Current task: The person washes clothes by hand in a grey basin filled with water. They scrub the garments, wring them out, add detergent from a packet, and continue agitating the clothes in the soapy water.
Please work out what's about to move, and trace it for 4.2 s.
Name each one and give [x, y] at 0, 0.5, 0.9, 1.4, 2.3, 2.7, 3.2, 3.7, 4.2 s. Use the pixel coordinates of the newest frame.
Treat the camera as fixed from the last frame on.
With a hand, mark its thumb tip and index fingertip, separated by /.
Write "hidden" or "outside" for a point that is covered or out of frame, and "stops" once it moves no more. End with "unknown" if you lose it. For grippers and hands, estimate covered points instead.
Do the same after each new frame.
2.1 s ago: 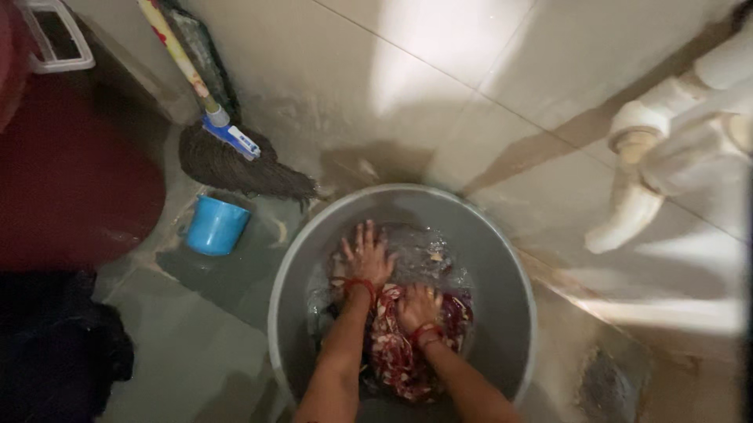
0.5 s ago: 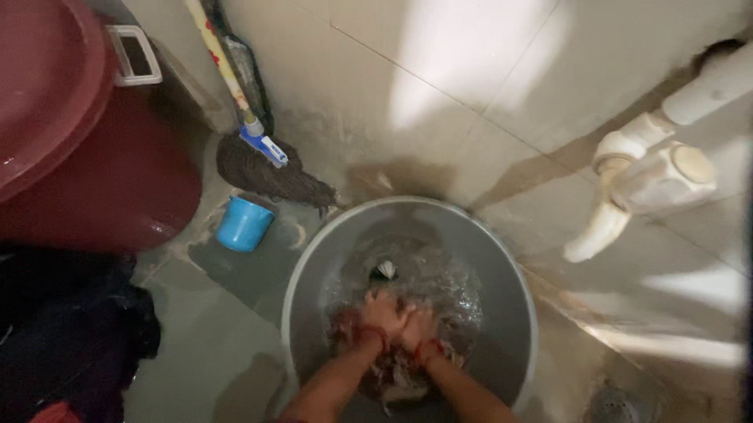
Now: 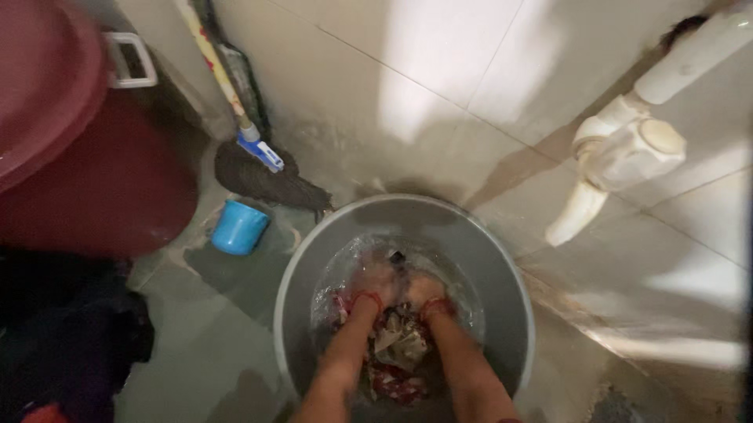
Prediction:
bundle of wet patterned clothes: [394, 335] [392, 343] [390, 337] [393, 343] [388, 342] [408, 335] [399, 323] [403, 328] [403, 311]
left hand: [392, 286]/[388, 275] [378, 381]/[388, 367] [393, 368]/[392, 307] [397, 303]/[387, 292] [416, 344]/[401, 301] [418, 321]/[402, 293] [400, 326]/[388, 324] [438, 355]/[459, 321] [445, 302]/[440, 276]
right hand: [402, 289]/[407, 285] [435, 370]/[423, 361] [391, 339]/[399, 305] [402, 298]/[415, 301] [399, 304]/[407, 282] [456, 331]/[446, 306] [509, 292]/[521, 260] [506, 298]/[524, 274] [508, 297]/[526, 279]

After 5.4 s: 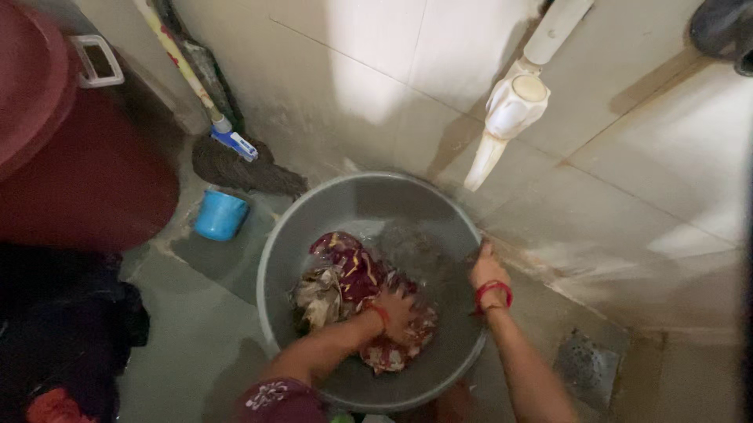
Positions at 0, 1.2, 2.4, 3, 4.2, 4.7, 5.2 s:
bundle of wet patterned clothes: [359, 300] [366, 296] [340, 309] [374, 294] [350, 307] [336, 304] [366, 291]
left hand: [407, 349]/[418, 315] [378, 263]/[383, 258] [352, 375]/[371, 351] [415, 273]/[410, 272] [407, 292]/[410, 267] [348, 368]/[378, 349] [425, 272]/[415, 269]

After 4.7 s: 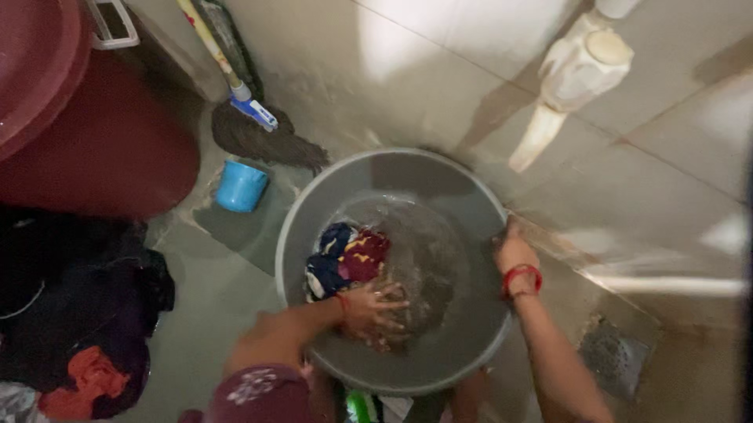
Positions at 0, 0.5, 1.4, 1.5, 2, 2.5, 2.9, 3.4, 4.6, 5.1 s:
bundle of wet patterned clothes: [355, 280] [385, 267] [374, 276] [377, 278] [362, 292] [372, 274] [407, 259] [392, 285] [381, 287] [396, 275]
left hand: [366, 344]/[397, 327] [448, 251]/[437, 247] [375, 279]/[373, 266] [408, 245]/[397, 237] [387, 360]/[405, 339] [441, 288]/[433, 279] [392, 199]/[407, 196] [346, 276]/[347, 272] [446, 291]/[444, 276] [421, 233]/[432, 231]

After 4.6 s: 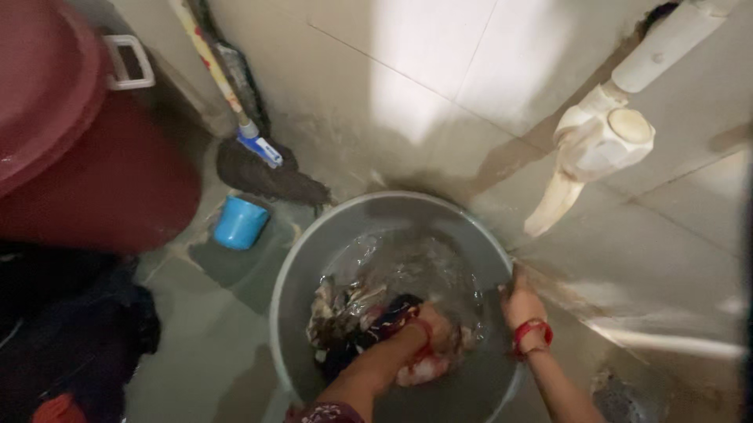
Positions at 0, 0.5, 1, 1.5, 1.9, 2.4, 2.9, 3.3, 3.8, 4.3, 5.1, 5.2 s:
bundle of wet patterned clothes: [382, 335] [400, 324] [369, 339] [373, 309] [391, 315] [374, 317] [367, 317] [366, 307] [376, 308] [380, 310] [380, 338] [376, 329]
left hand: [450, 340]/[448, 324] [425, 280]/[436, 278] [366, 364]/[387, 320] [412, 341]/[431, 305] [421, 289]/[414, 269] [325, 289]/[330, 284] [429, 360]/[435, 337] [390, 369]/[423, 349] [445, 286]/[438, 261] [355, 299]/[363, 284] [404, 406]/[422, 376] [404, 379]/[416, 364]
right hand: [503, 288]/[518, 265] [503, 276]/[516, 255] [498, 282]/[513, 262] [499, 288]/[516, 268] [501, 282]/[515, 262] [501, 275]/[513, 257] [504, 281]/[518, 263] [503, 282]/[517, 261] [506, 281]/[519, 259] [498, 272]/[510, 253] [499, 280]/[513, 259] [498, 283]/[512, 261]

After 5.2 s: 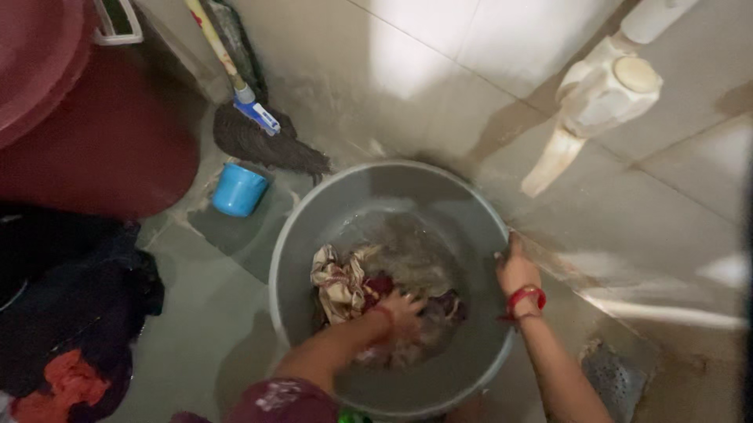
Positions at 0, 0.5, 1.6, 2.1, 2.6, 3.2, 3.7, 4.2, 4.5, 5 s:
bundle of wet patterned clothes: [374, 300] [406, 283] [373, 309] [391, 287] [406, 255] [412, 275] [405, 267] [421, 263] [409, 269] [381, 279]
left hand: [401, 347]/[413, 334] [438, 244]/[439, 237] [400, 358]/[417, 319] [430, 289]/[432, 270] [392, 211]/[393, 204] [335, 271]/[358, 253] [313, 258]/[314, 221] [303, 251]/[317, 233] [309, 247]/[319, 232] [326, 232]/[322, 220]
right hand: [499, 256]/[514, 235] [502, 252]/[518, 230] [501, 250]/[516, 230] [507, 251]/[521, 227] [499, 242]/[515, 221] [514, 233]/[521, 219] [363, 295]/[372, 258] [391, 235]/[403, 234] [369, 287]/[371, 253] [403, 238]/[401, 232]

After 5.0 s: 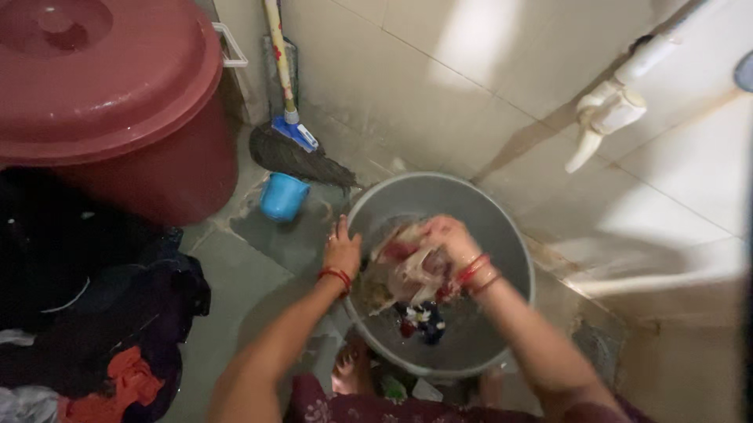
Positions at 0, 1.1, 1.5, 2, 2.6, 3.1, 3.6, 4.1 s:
bundle of wet patterned clothes: [412, 276] [435, 262] [422, 275] [428, 277] [414, 289] [422, 295] [414, 310] [417, 311]
left hand: [357, 239]/[353, 230] [348, 256]/[354, 251] [352, 249]/[357, 242] [355, 240]/[338, 223] [376, 254]/[376, 248] [438, 261]/[445, 248] [433, 306]/[420, 290] [421, 297]/[415, 286]
right hand: [430, 240]/[427, 235] [405, 270]/[411, 245] [391, 277]/[402, 262] [448, 272]/[442, 258] [410, 296]/[404, 276] [413, 306]/[408, 285] [425, 262]/[425, 255] [432, 291]/[423, 264]

